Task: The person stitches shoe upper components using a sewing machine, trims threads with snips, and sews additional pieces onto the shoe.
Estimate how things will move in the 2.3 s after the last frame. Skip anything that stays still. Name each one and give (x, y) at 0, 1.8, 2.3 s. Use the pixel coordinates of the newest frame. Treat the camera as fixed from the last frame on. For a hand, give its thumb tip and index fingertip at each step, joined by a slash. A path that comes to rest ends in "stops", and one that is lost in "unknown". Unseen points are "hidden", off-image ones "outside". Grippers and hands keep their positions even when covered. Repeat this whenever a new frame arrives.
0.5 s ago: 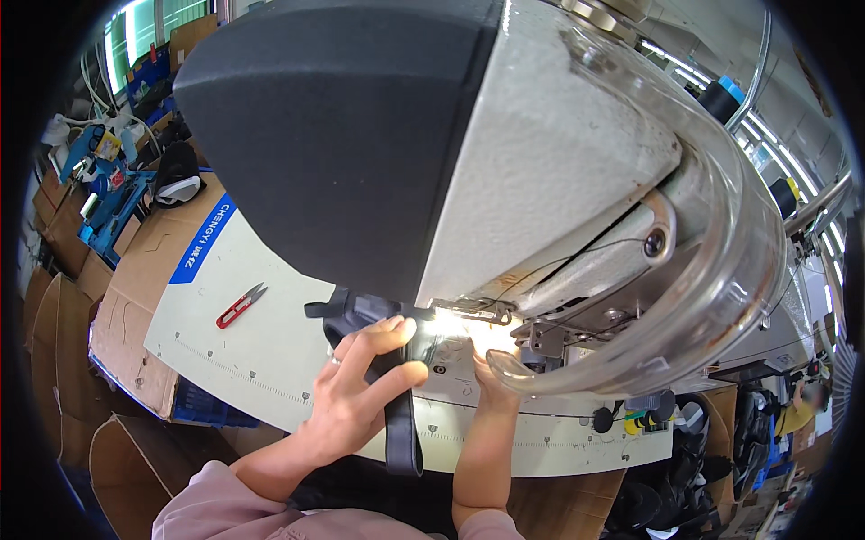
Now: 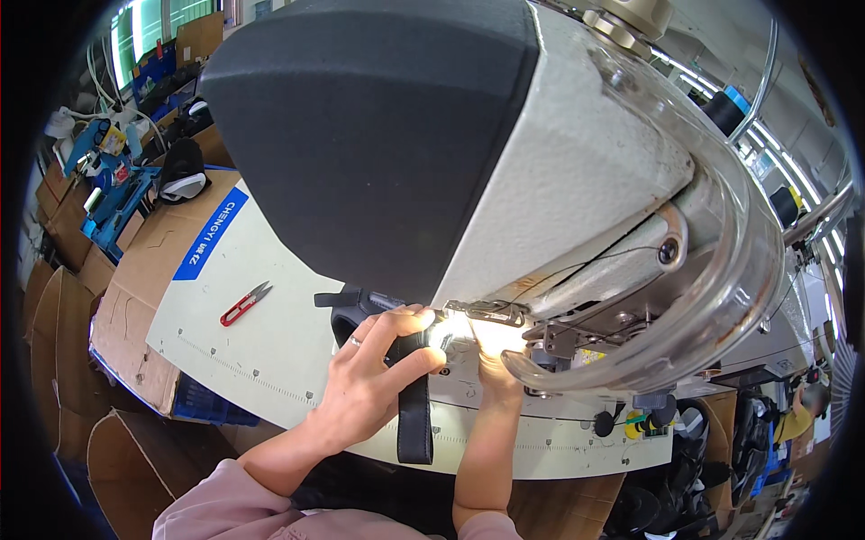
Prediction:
black shoe upper with straps: (395, 337) (407, 337) (374, 357)
left hand: (419, 369)/(434, 359) (408, 350)/(448, 329) (364, 329)/(382, 313)
right hand: (486, 323)/(490, 311) (476, 326)/(482, 325) (451, 323)/(474, 311)

